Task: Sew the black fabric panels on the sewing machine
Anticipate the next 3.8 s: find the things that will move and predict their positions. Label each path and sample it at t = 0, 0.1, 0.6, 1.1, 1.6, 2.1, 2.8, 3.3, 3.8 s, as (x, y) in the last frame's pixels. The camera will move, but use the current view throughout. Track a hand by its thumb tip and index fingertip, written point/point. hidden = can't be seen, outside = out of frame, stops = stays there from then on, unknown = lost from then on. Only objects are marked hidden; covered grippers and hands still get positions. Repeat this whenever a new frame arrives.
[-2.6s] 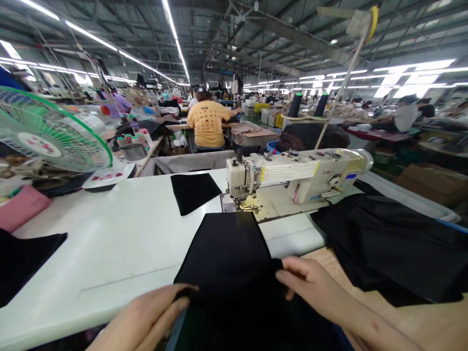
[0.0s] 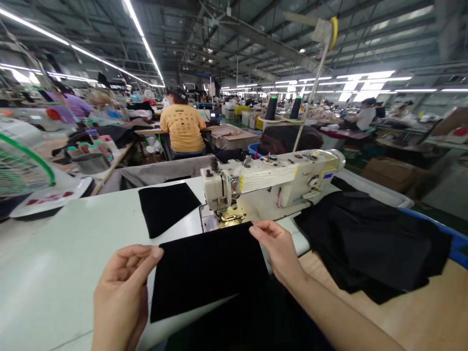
black fabric panel: (208, 269) (209, 269) (180, 286) (192, 296) (195, 273) (191, 257) (186, 221) (180, 212) (168, 220)
left hand: (161, 252)/(144, 253) (164, 254)/(145, 255) (165, 220)/(157, 222) (209, 231)/(210, 231) (214, 221)/(213, 215) (224, 266)/(228, 263) (216, 239)/(222, 236) (209, 225)/(209, 214) (194, 223)/(200, 223)
right hand: (250, 229)/(252, 229) (249, 229)/(253, 230) (232, 288)/(234, 276) (243, 296)/(235, 306) (241, 284)/(233, 289) (243, 288)/(230, 287) (227, 235)/(221, 236) (251, 248)/(242, 244) (336, 241)/(339, 239)

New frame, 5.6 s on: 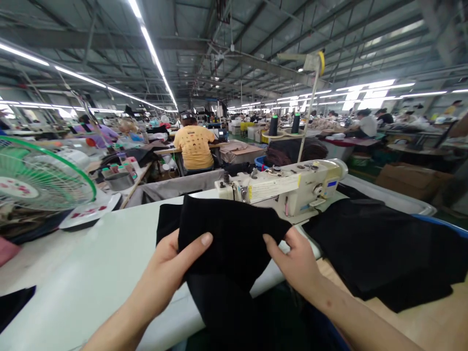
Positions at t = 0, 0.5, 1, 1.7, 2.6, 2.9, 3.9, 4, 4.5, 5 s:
black fabric panel: (230, 249) (231, 201) (231, 293) (230, 261) (235, 262) (237, 262) (234, 256) (227, 260) (211, 299) (214, 287)
right hand: (267, 236)/(265, 223) (304, 188)/(299, 176) (277, 303)/(290, 325) (252, 238)/(253, 235) (270, 236)/(272, 231) (270, 235)/(273, 233) (272, 228)/(278, 229) (270, 235)/(277, 231) (251, 300)/(247, 300) (256, 287)/(251, 291)

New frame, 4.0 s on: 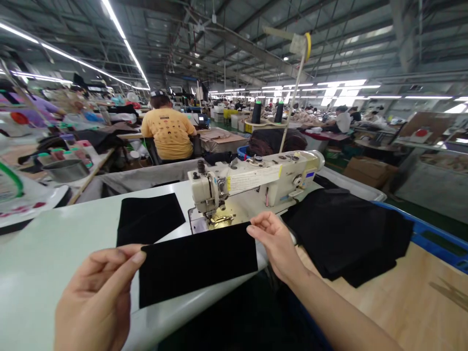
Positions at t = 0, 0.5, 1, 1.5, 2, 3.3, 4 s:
black fabric panel: (199, 263) (181, 304) (186, 287) (186, 280) (182, 260) (167, 234) (170, 232)
left hand: (138, 253)/(119, 263) (198, 230)/(198, 231) (204, 226)/(202, 222) (204, 221)/(203, 216) (213, 292)/(226, 279) (199, 241)/(201, 233) (198, 208)/(196, 201)
right hand: (248, 232)/(256, 227) (227, 299)/(223, 300) (233, 284)/(227, 289) (232, 284)/(225, 288) (233, 278)/(220, 276) (210, 254)/(204, 244) (235, 246)/(230, 235)

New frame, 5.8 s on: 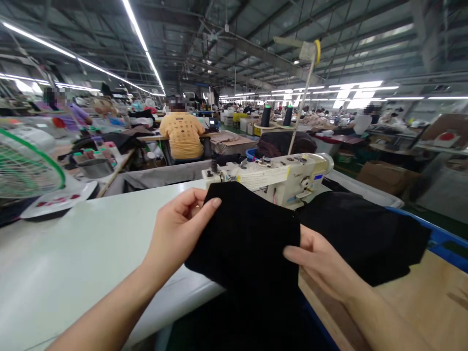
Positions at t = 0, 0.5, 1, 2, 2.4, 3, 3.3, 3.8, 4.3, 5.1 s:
black fabric panel: (249, 249) (197, 171) (209, 278) (198, 266) (207, 260) (212, 255) (215, 250) (223, 247) (167, 271) (194, 266)
right hand: (293, 241)/(271, 229) (273, 177)/(272, 178) (260, 296)/(247, 295) (242, 242)/(247, 241) (254, 235)/(253, 230) (261, 225)/(261, 221) (259, 228)/(261, 227) (260, 222)/(264, 223) (229, 293)/(230, 285) (238, 275)/(230, 280)

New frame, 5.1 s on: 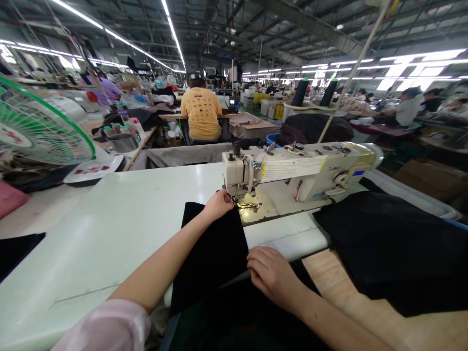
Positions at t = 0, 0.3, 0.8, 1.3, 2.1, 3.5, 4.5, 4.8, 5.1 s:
black fabric panel: (211, 253) (211, 251) (210, 239) (207, 206) (194, 202) (181, 190) stops
black fabric panel: hidden hidden hidden hidden hidden (372, 232) (252, 267) (239, 213) (223, 252)
left hand: (230, 206)/(229, 203) (230, 204)/(230, 199) (241, 277)/(248, 276) (236, 233)/(239, 228) (228, 220)/(228, 209) (228, 223)/(232, 219) (239, 193)/(230, 200) (207, 149)/(188, 169) unknown
right hand: (255, 268)/(246, 272) (254, 268)/(246, 271) (260, 273)/(244, 266) (245, 229)/(237, 227) (241, 231)/(234, 223) (393, 213)/(396, 221) (314, 250)/(298, 222) (294, 178)/(290, 184) (339, 275)/(317, 253)

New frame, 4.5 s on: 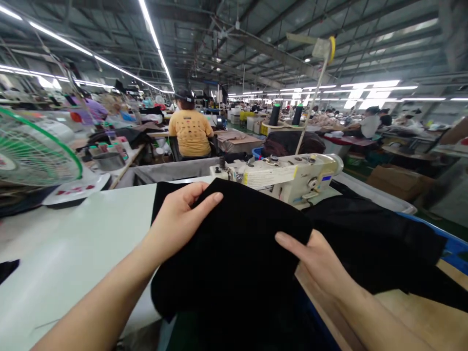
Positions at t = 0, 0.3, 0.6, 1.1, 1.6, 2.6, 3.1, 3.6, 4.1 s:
black fabric panel: (234, 253) (223, 212) (209, 236) (213, 258) (211, 254) (214, 259) (217, 253) (192, 253) (201, 279)
left hand: (221, 196)/(216, 203) (197, 165)/(182, 180) unknown
right hand: (280, 236)/(271, 219) (262, 183)/(262, 188) (283, 239)/(271, 229) (243, 241)/(247, 247) (234, 229)/(235, 225) (254, 226)/(257, 221) (256, 220)/(258, 220) (246, 242)/(251, 235) (244, 276)/(237, 284)

